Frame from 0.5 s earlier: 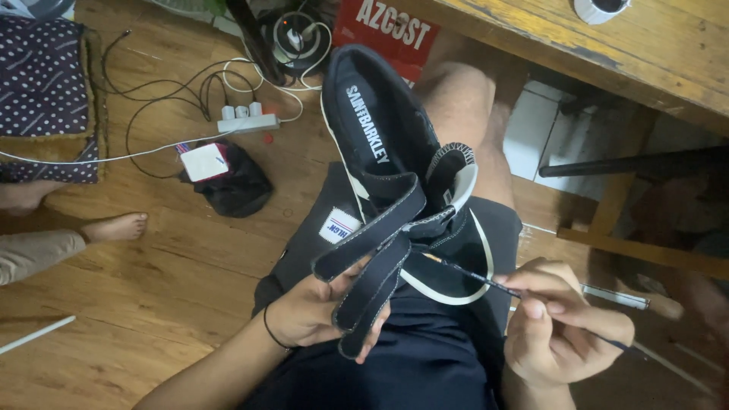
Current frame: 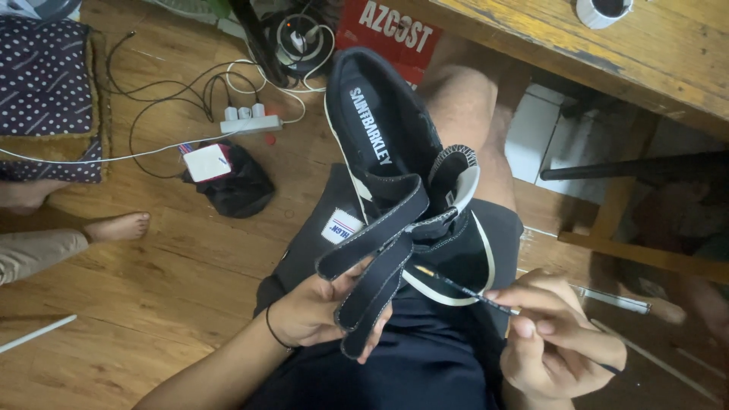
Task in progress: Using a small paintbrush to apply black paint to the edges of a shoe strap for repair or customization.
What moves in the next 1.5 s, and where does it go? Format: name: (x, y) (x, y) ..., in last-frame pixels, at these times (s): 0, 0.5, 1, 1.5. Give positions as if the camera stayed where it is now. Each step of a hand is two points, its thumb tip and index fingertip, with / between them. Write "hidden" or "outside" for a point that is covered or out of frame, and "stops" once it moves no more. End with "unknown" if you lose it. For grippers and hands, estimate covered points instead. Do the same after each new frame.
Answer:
thin black paintbrush: (515, 312) (520, 325) (532, 306) (527, 300)
right hand: (524, 318)/(554, 332) (529, 323)/(561, 340) (533, 303)/(563, 314) (528, 292)/(555, 305)

